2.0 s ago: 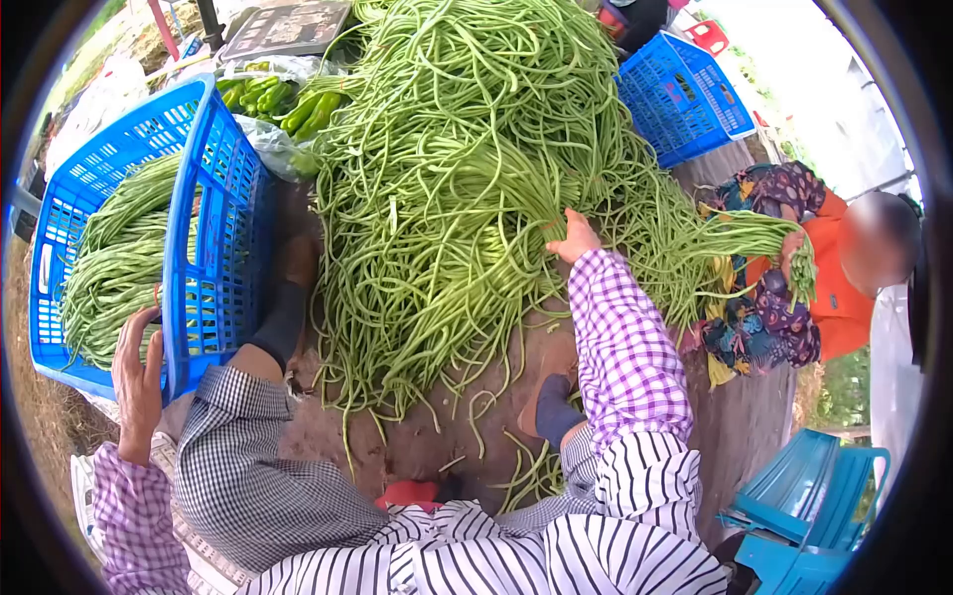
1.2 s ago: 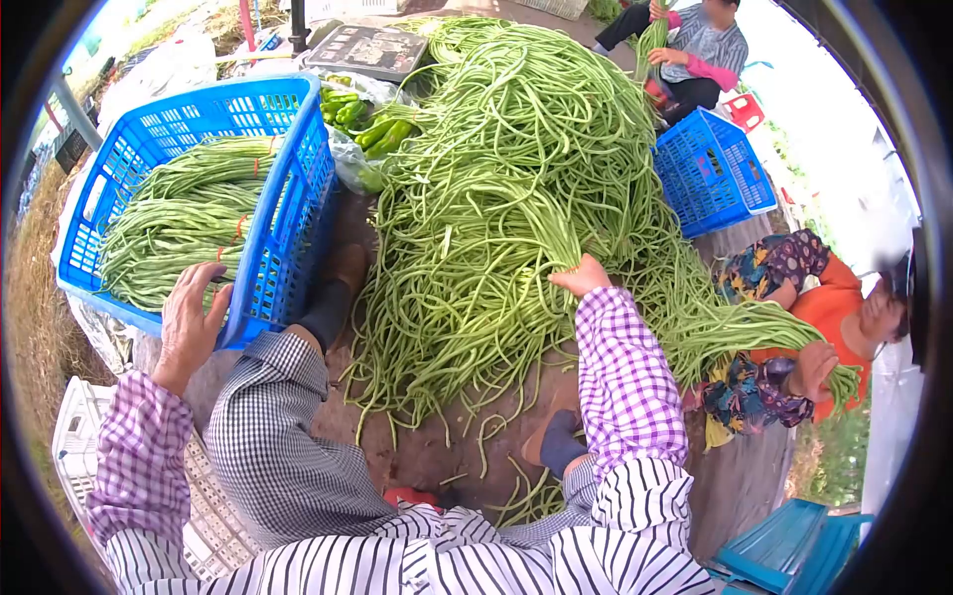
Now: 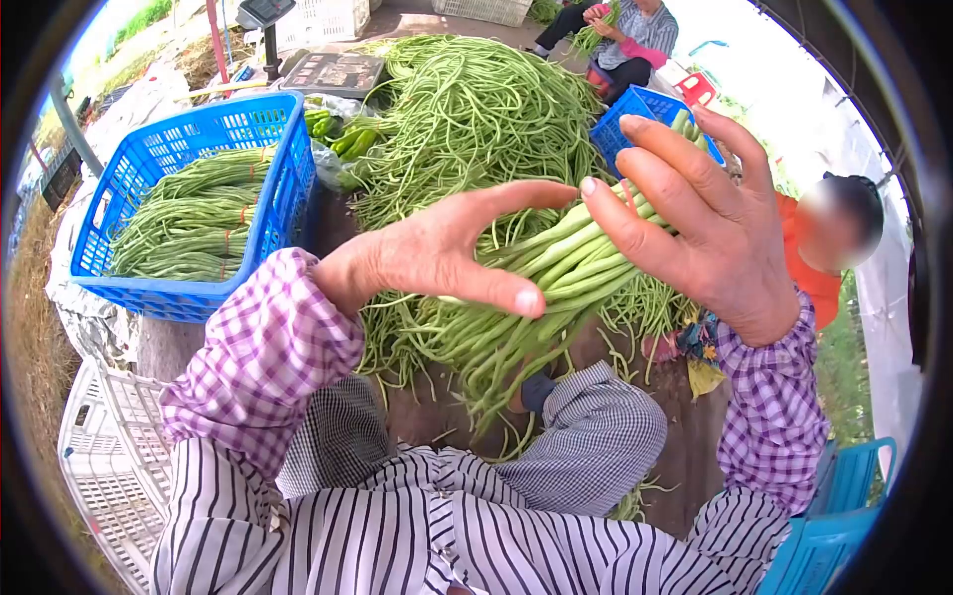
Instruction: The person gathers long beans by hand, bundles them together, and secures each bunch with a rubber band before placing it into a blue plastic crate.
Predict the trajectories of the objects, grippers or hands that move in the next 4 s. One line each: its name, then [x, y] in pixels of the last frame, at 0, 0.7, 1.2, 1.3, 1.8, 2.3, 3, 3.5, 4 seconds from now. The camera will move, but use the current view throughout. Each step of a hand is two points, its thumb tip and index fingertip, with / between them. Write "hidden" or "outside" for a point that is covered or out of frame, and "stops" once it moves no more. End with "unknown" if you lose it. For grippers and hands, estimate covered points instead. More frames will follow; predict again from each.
bunch of long beans with a red rubber band: [558, 275] [600, 197] [545, 176] [542, 178] [544, 194] [511, 176] [552, 222] [556, 232] [515, 214]
single long green bean: hidden hidden hidden hidden [583, 190] [534, 205] [671, 224] [673, 248] [684, 412]
left hand: [543, 307]/[560, 192] [632, 224]/[634, 197] [570, 178]/[551, 148] [563, 185]/[545, 152] [562, 199]/[541, 165] [507, 139]/[509, 132] [565, 211]/[553, 187] [572, 231]/[562, 205] [543, 195]/[534, 175]
right hand: [643, 214]/[608, 190] [680, 145]/[725, 121] [564, 236]/[578, 207] [560, 229]/[574, 204] [569, 193]/[586, 194] [528, 216]/[550, 222] [633, 182]/[640, 163] [665, 175]/[675, 183] [860, 415]/[864, 406]

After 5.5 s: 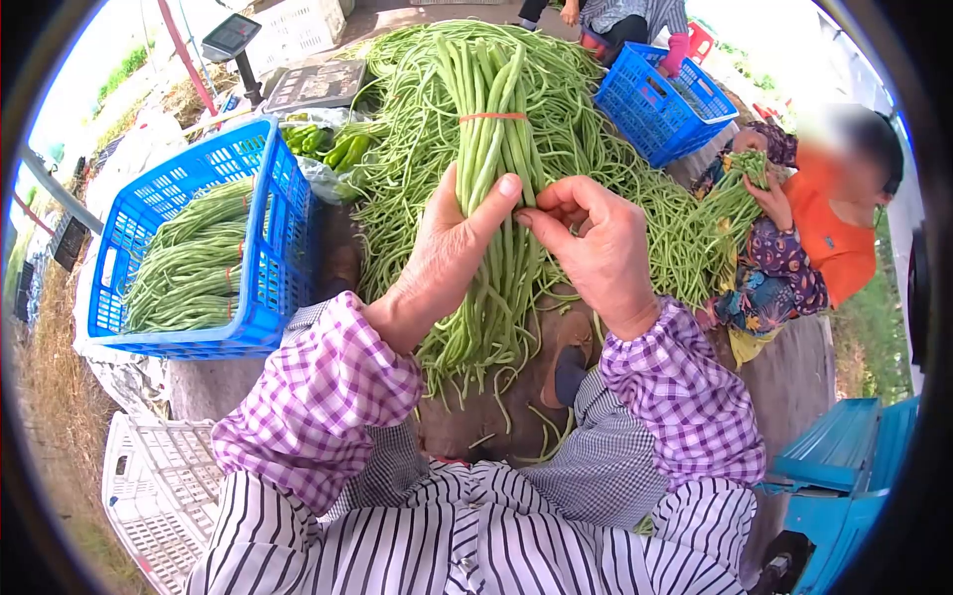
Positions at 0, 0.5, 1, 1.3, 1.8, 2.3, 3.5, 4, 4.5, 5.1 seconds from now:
bunch of long beans with a red rubber band: [494, 216] [464, 208] [413, 188] [433, 199] [485, 211] [498, 217] [482, 228] [487, 255] [408, 204] [482, 234]
single long green bean: [530, 208] [496, 276] [770, 286] [784, 457] hidden hidden hidden hidden hidden hidden
single long green bean: hidden hidden hidden hidden hidden hidden [545, 207] [526, 223] [642, 264] hidden
left hand: [511, 181]/[508, 162] [445, 141]/[468, 147] [401, 119]/[406, 118] [427, 129]/[428, 124] [499, 180]/[495, 157] [513, 205]/[502, 169] [484, 219]/[485, 149] [509, 210]/[498, 183] [364, 131]/[384, 129] [415, 189]/[490, 116]
right hand: [525, 219]/[547, 209] [500, 288]/[517, 279] [857, 306]/[857, 290] [813, 418]/[819, 406] [584, 254]/[574, 237] [535, 235]/[544, 225] [551, 220]/[546, 225] [532, 233]/[537, 208] [651, 273]/[650, 262] [597, 312]/[596, 221]

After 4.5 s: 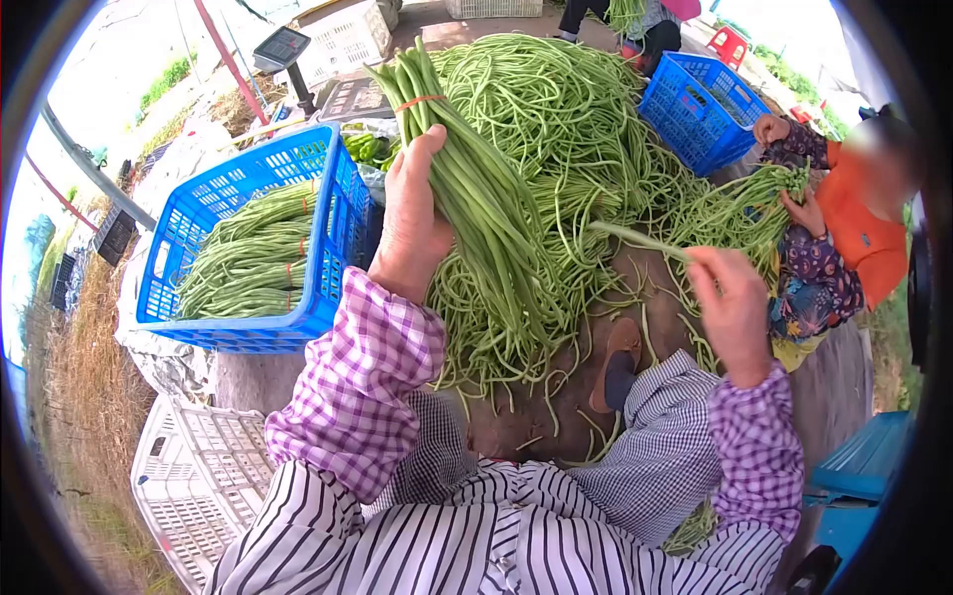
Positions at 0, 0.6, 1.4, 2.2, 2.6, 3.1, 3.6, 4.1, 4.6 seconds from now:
bunch of long beans with a red rubber band: [476, 201] [550, 221] [570, 244] [551, 225] [549, 227] [543, 246] [478, 201] [477, 203] [501, 212]
single long green bean: hidden hidden hidden hidden [591, 225] [572, 209] [554, 291] [820, 362] hidden
left hand: [436, 133]/[453, 133] [499, 175]/[552, 121] [588, 198]/[577, 150] [559, 188]/[542, 139] [572, 221]/[549, 151] [540, 172]/[541, 157] [426, 120]/[426, 122] [440, 119]/[444, 122] [457, 122]/[486, 132]
right hand: [697, 267]/[696, 257] [649, 303]/[646, 219] [562, 316]/[557, 231] [632, 220]/[631, 205] [586, 239]/[597, 221] [561, 213]/[585, 217] [566, 307]/[576, 310] [888, 390]/[880, 384] [782, 424]/[784, 418]

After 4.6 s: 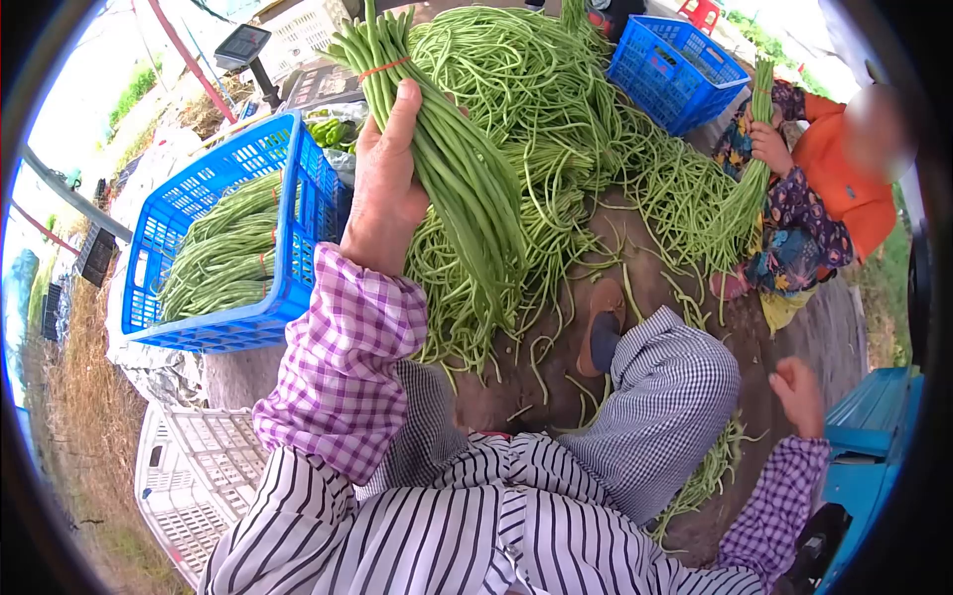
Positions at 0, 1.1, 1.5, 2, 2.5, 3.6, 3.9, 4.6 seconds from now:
bunch of long beans with a red rubber band: [457, 171] [493, 193] [461, 189] [406, 158] [413, 157] [537, 134] [489, 168] [496, 181]
single long green bean: hidden [566, 197] [499, 178] [755, 225] [802, 428] hidden hidden hidden
left hand: [404, 85]/[436, 94] [504, 165]/[491, 119] [437, 124]/[435, 112] [356, 109]/[348, 101] [373, 108]/[369, 98] [475, 125]/[477, 93] [501, 203]/[533, 165] [523, 170]/[522, 142]
right hand: [778, 378]/[780, 372] [513, 157]/[523, 161] [498, 187]/[522, 183] [899, 235]/[889, 234] [858, 361]/[861, 357] outside outside [476, 88]/[477, 80]

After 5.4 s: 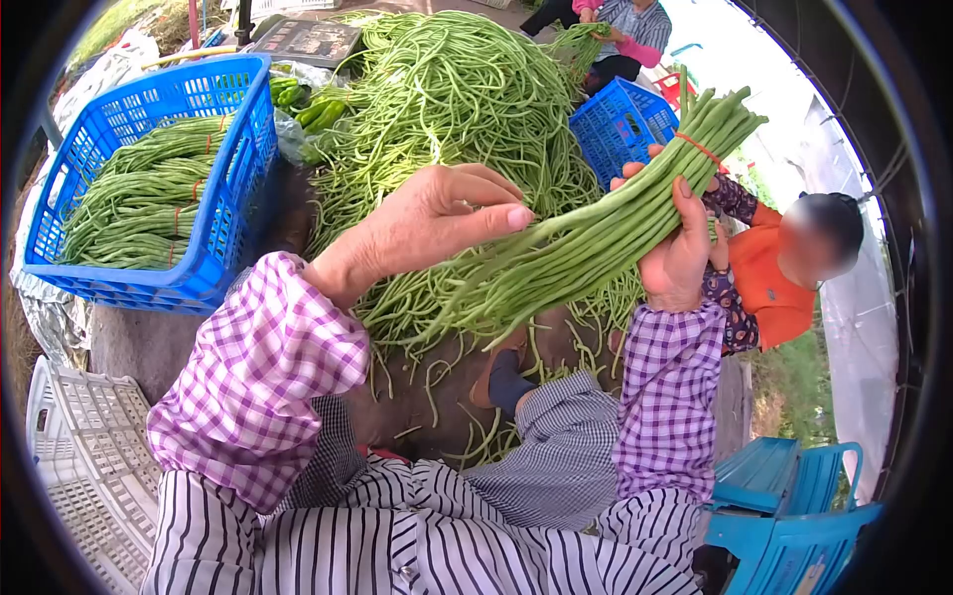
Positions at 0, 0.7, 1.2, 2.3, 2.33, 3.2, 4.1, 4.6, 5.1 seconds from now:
bunch of long beans with a red rubber band: [603, 238] [533, 249] [498, 219] [417, 181] [418, 185] [466, 212] [462, 206] [456, 206] [460, 217]
single long green bean: hidden hidden [556, 254] [700, 425] [687, 442] hidden hidden hidden hidden
left hand: [520, 216]/[521, 209] [554, 193]/[560, 226] [513, 158]/[533, 186] [410, 87]/[442, 99] [412, 88]/[448, 100] [467, 113]/[508, 123] [426, 204]/[456, 178] [420, 198]/[451, 178] [421, 188]/[456, 177]
right hand: [683, 176]/[657, 149] [621, 185]/[621, 180] [559, 196]/[547, 199] [721, 398]/[724, 400] [703, 411]/[707, 412] [518, 245]/[484, 197] [528, 254]/[495, 239] [517, 255]/[494, 245] [511, 272]/[478, 228]

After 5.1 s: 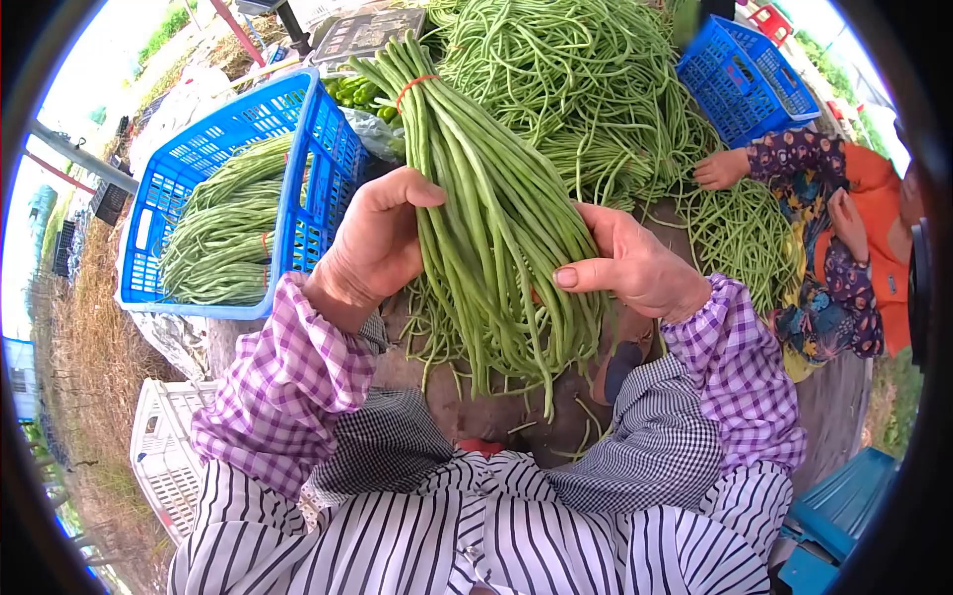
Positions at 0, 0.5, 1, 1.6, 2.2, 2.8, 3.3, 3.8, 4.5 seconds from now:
bunch of long beans with a red rubber band: [491, 216] [484, 212] [470, 184] [484, 184] [474, 185] [470, 194] [461, 163] [390, 114] [354, 154]
single long green bean: hidden hidden hidden [564, 215] [537, 224] [530, 218] [506, 180] [583, 264] [809, 432]
left hand: [430, 194]/[483, 167] [482, 185]/[487, 163] [474, 184]/[468, 161] [504, 208]/[502, 162] [493, 222]/[481, 137] [510, 197]/[493, 112] [494, 85]/[474, 60] outside [281, 7]/[309, 14]
right hand: [561, 280]/[528, 222] [549, 299]/[527, 225] [555, 278]/[548, 218] [583, 214]/[567, 165] [525, 228]/[539, 209] [513, 212]/[527, 196] [495, 187]/[523, 175] [551, 227]/[565, 226] unknown

